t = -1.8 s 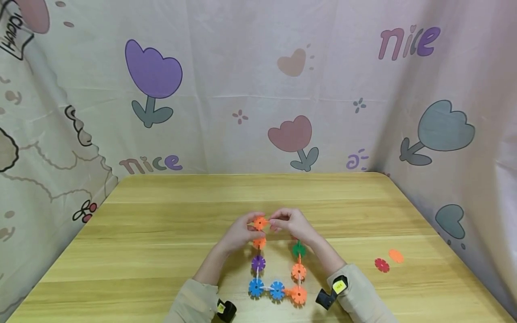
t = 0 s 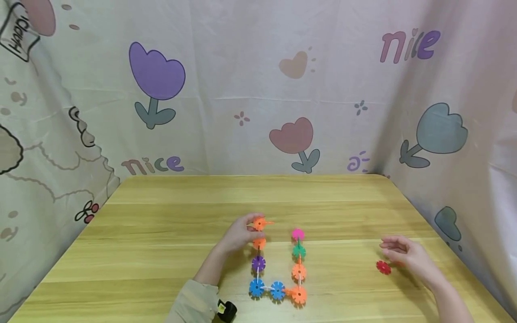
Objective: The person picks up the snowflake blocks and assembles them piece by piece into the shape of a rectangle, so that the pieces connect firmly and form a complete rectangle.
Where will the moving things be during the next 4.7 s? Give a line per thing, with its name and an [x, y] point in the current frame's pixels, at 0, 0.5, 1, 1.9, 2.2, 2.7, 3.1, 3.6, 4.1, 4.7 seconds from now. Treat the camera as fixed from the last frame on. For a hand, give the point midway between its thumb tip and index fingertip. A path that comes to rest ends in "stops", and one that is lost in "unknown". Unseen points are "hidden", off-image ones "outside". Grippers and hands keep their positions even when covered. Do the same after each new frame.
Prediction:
red snowflake block: [384, 267] [382, 266] [383, 266] [364, 260] [352, 252] [322, 233] [301, 225] [285, 223] [281, 224] [280, 224]
right hand: [380, 247] [378, 266] [376, 272] [359, 260] [348, 253] [320, 235] [298, 228] [280, 224] stops

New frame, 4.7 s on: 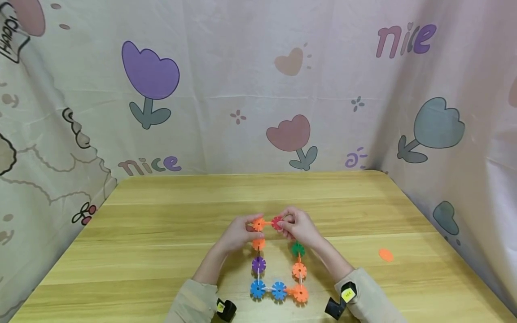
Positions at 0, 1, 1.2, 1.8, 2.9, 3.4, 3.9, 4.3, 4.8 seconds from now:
orange snowflake block: [386, 256] [386, 256] [386, 256] [386, 256] [386, 256] [383, 253] [386, 252] [363, 241] [316, 226]
right hand: [274, 223] [270, 224] [269, 226] [270, 224] [380, 239] [379, 252] [381, 256] [354, 244] [308, 227]

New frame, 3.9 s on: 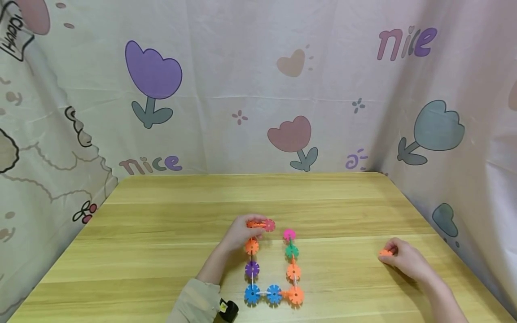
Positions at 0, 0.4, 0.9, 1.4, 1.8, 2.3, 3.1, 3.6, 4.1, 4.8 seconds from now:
orange snowflake block: [386, 253] [364, 241] [316, 227] [293, 227] [281, 225] stops
right hand: [381, 257] [355, 244] [308, 227] [286, 227] [276, 225] [273, 226] [274, 225] [273, 225] [281, 222] [282, 234]

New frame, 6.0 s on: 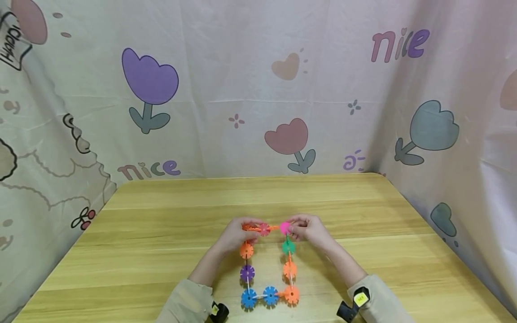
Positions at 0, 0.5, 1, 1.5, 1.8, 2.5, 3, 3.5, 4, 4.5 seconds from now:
multicolored snowflake block frame: [247, 273] [247, 273] [244, 272] [243, 275] [245, 274] [251, 279] [248, 274] [246, 271] [251, 270] [259, 261]
red snowflake block: [264, 230] [265, 230] [264, 230] [264, 231] [263, 231] [264, 233] [259, 230] [255, 227] [249, 226] [243, 225]
orange snowflake block: [274, 228] [274, 229] [274, 228] [273, 230] [273, 230] [273, 231] [268, 228] [263, 225] [257, 221] [247, 217]
left hand: [257, 232] [257, 232] [256, 231] [257, 234] [257, 232] [251, 235] [245, 231] [240, 230] [235, 230] [231, 230]
right hand: [283, 228] [281, 228] [280, 228] [279, 229] [279, 229] [280, 230] [292, 253] [289, 282] [291, 266] [290, 235]

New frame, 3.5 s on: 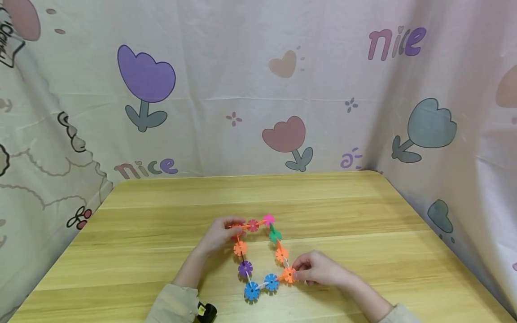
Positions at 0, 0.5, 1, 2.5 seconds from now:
multicolored snowflake block frame: [245, 268] [249, 267] [257, 258] [272, 244]
red snowflake block: [253, 225] [247, 224] [241, 223] [239, 229]
orange snowflake block: [261, 223] [255, 218] [245, 214] [239, 222]
left hand: [238, 228] [234, 228] [229, 228] [231, 237]
right hand: [288, 279] [289, 263] [289, 233] [280, 217]

